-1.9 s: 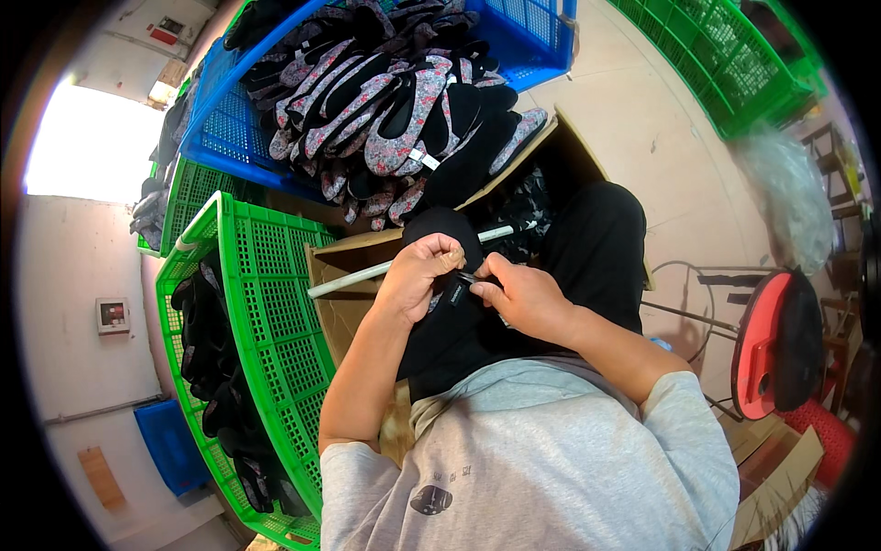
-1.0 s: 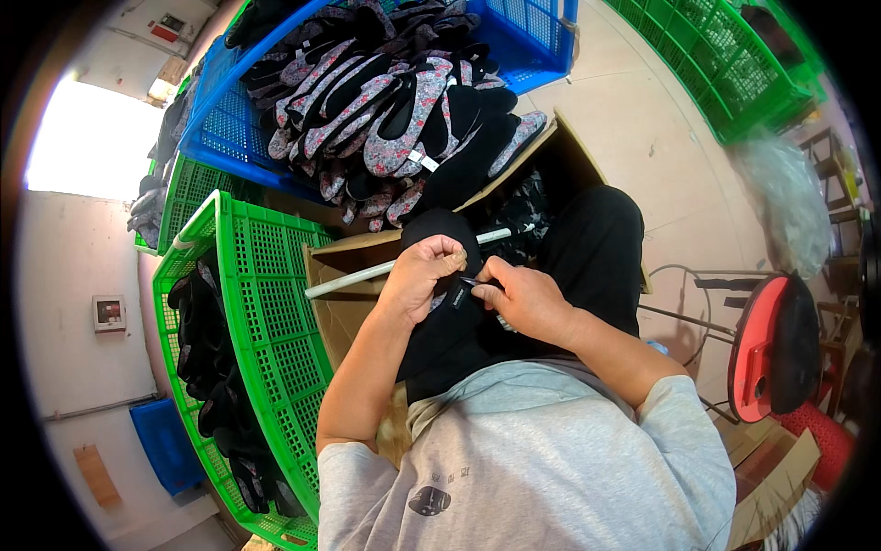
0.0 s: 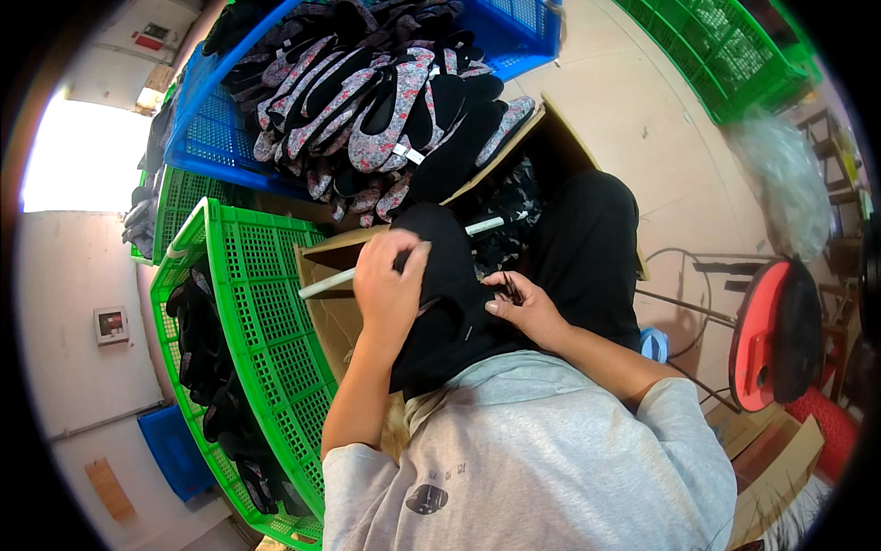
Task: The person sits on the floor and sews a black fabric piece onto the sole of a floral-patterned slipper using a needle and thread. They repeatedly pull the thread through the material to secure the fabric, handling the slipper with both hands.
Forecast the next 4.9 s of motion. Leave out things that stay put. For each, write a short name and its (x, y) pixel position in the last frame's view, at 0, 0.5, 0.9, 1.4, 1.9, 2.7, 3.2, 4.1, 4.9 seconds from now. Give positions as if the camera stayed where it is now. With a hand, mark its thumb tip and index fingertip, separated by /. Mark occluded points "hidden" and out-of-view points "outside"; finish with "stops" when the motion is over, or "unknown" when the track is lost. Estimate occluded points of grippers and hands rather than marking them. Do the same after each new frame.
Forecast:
black fabric slipper: (449, 311) (411, 342) (406, 345) (419, 346) (451, 274) (457, 245) (452, 260) (433, 313) (462, 274)
small thread snips: (511, 289) (496, 281) (527, 251) (509, 267) (516, 264) (528, 259) (524, 251) (517, 234) (533, 223)
left hand: (415, 248)/(413, 244) (473, 322)/(452, 329) (467, 316)/(447, 327) (494, 319)/(481, 323) (515, 342)/(511, 336) (406, 291)/(413, 277) (467, 316)/(449, 278) (504, 296)/(493, 309) (398, 328)/(426, 319)
right hand: (486, 309)/(484, 285) (480, 295)/(481, 293) (504, 256)/(500, 257) (484, 270)/(482, 281) (500, 276)/(479, 282) (519, 257)/(503, 234) (479, 230)/(433, 205) (498, 237)/(491, 240) (544, 174)/(527, 191)

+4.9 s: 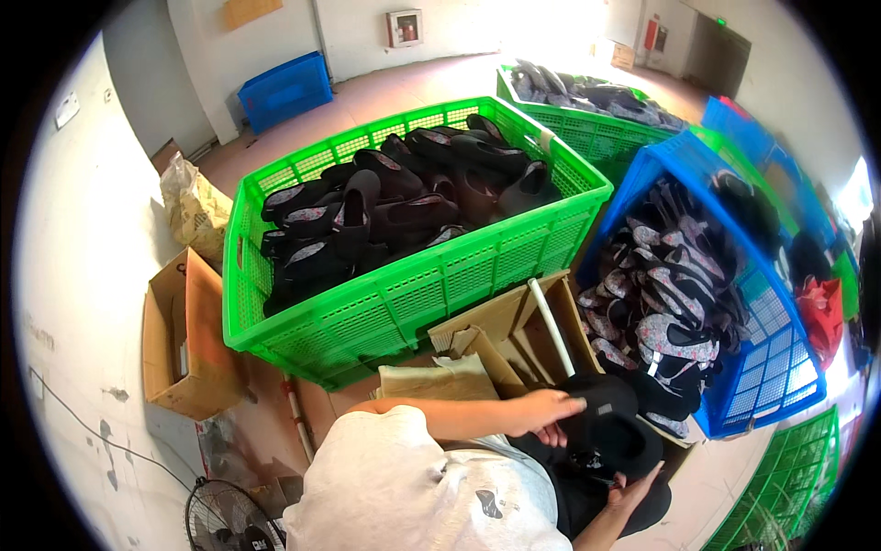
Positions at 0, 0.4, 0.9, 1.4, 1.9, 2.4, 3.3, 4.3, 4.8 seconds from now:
black fabric slipper: (599, 430) (393, 176) hidden hidden hidden hidden hidden hidden hidden
floral-patterned slipper: (677, 339) (677, 339) (677, 339) (677, 339) (669, 343) (667, 357) (570, 422) (557, 427) (569, 431)
small thread snips: (629, 465) (627, 468) (619, 464) (626, 465) (624, 464) (629, 461) (601, 460) (588, 450) (583, 456)
left hand: (579, 399)/(577, 416) (392, 225)/(407, 224) (501, 275)/(495, 261) (604, 336)/(609, 323) (638, 326)/(630, 318) (623, 337)/(627, 336) (589, 427)/(609, 421) (597, 446)/(594, 438) (602, 444)/(599, 439)
right hand: (663, 462)/(646, 454) (644, 455)/(634, 454) (632, 457)/(625, 457) (619, 456)/(616, 452) (614, 456)/(612, 450) (620, 454)/(617, 447) (591, 448)/(595, 440) (582, 446)/(578, 441) (588, 464)/(581, 461)

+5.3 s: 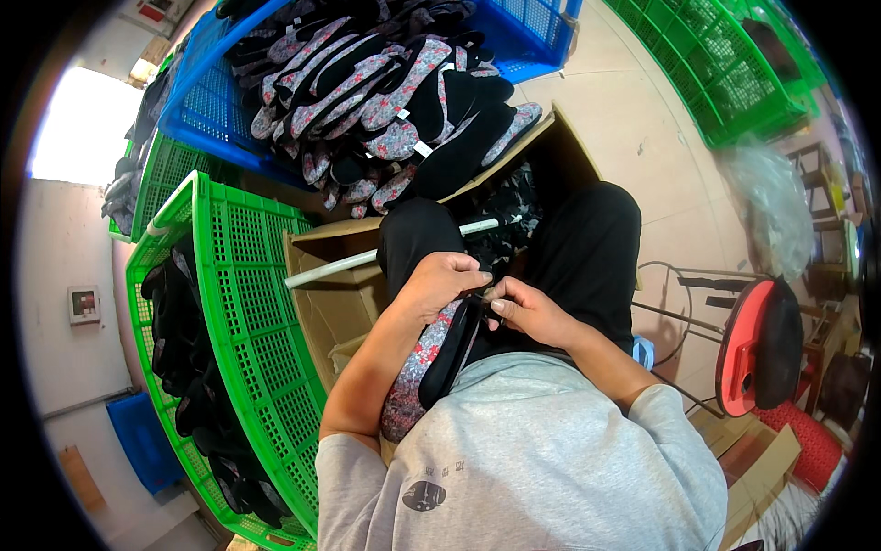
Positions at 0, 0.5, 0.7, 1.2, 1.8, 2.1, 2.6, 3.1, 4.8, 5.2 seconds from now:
floral-patterned slipper: (434, 358) (433, 360) (432, 360) (432, 360) (430, 355) (434, 358) (432, 358) (427, 364) (449, 369) (444, 367)
left hand: (487, 275)/(484, 283) (487, 274)/(484, 284) (488, 275)/(485, 282) (487, 275)/(484, 280) (462, 279)/(465, 261) (462, 312)/(465, 290) (458, 310)/(455, 295) (461, 311)/(461, 303) (466, 313)/(462, 310) (467, 313)/(460, 312)
right hand: (493, 304)/(493, 308) (489, 303)/(493, 306) (488, 303)/(491, 305) (488, 298)/(492, 304) (501, 291)/(496, 298) (497, 295)/(490, 300) (470, 316)/(475, 309) (477, 312)/(478, 314) unknown

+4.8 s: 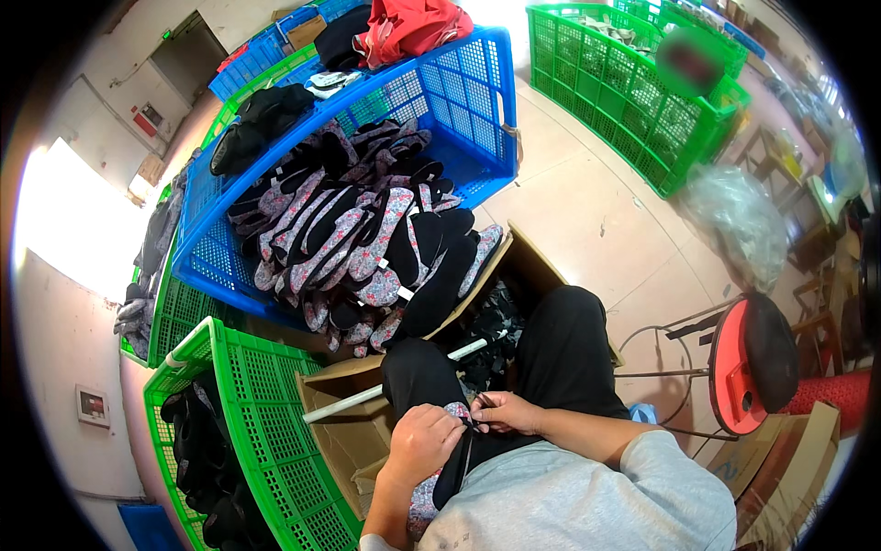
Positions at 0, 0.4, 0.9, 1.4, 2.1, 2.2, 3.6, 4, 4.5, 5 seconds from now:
small thread snips: hidden (483, 402) (484, 402) (484, 402) (484, 402) (484, 403) (472, 433) (463, 430) stops
left hand: (462, 427)/(458, 426) (462, 428)/(456, 427) (463, 428)/(458, 428) (463, 429)/(458, 428) (464, 429)/(458, 429) (464, 431)/(458, 430) (450, 440)/(450, 441) stops

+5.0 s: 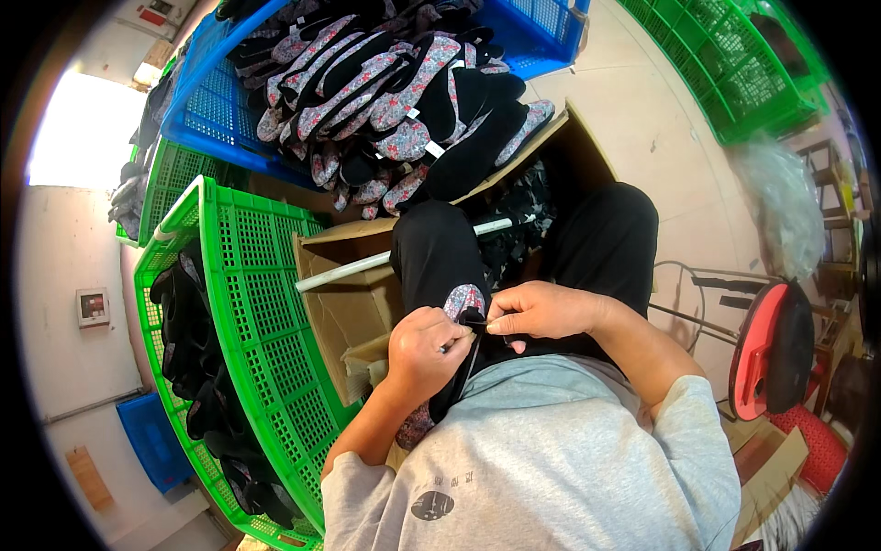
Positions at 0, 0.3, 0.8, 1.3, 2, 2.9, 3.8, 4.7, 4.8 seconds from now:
left hand: (463, 334)/(462, 337) (464, 335)/(461, 336) (449, 330)/(445, 330) (436, 322)/(435, 324) (445, 327)/(441, 326) (452, 326)/(449, 324) (448, 322)/(444, 323) (456, 332)/(454, 330) (457, 332)/(454, 331)
right hand: (491, 329)/(501, 336) (489, 327)/(497, 333) (481, 319)/(485, 331) (475, 350)/(477, 329) (469, 345)/(475, 322) (469, 342)/(474, 322) (472, 344)/(471, 332) stops

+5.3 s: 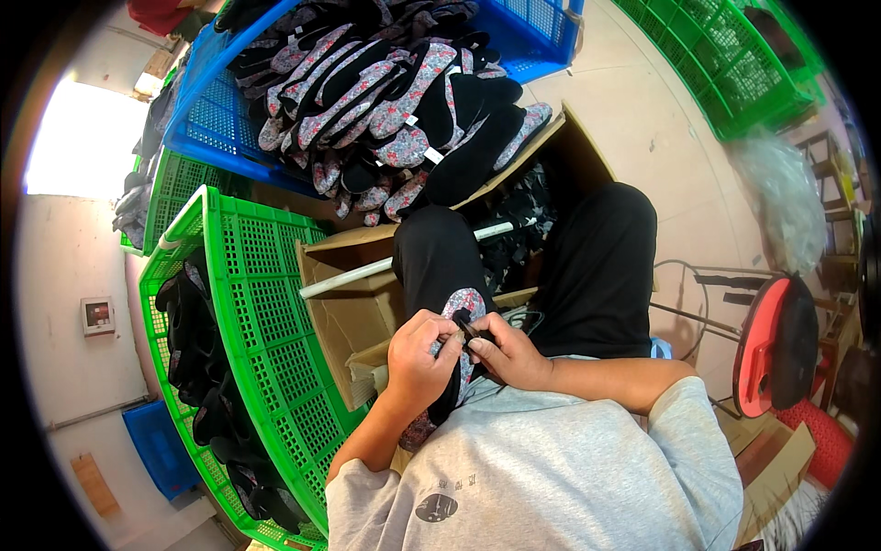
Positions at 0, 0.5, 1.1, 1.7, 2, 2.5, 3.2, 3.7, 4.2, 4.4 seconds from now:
small thread snips: (475, 333) (480, 346) (488, 338) (479, 330) (480, 328) (499, 299) (499, 278) (503, 283) (514, 288) (503, 297)
left hand: (455, 334)/(453, 332) (474, 279)/(472, 278) (448, 324)/(459, 306) (456, 323)/(457, 313) (456, 322)/(456, 314) (457, 327)/(451, 318) (465, 324)/(464, 305) (480, 310)/(479, 304) (474, 289)/(475, 288) (473, 287)/(474, 288)
right hand: (471, 344)/(473, 338) (478, 362)/(473, 343) (486, 354)/(478, 337) (481, 346)/(482, 325) (481, 344)/(481, 326) (496, 314)/(499, 295) (499, 293)/(495, 280) (506, 295)/(498, 282) (503, 307)/(498, 288) (491, 312)/(490, 296)

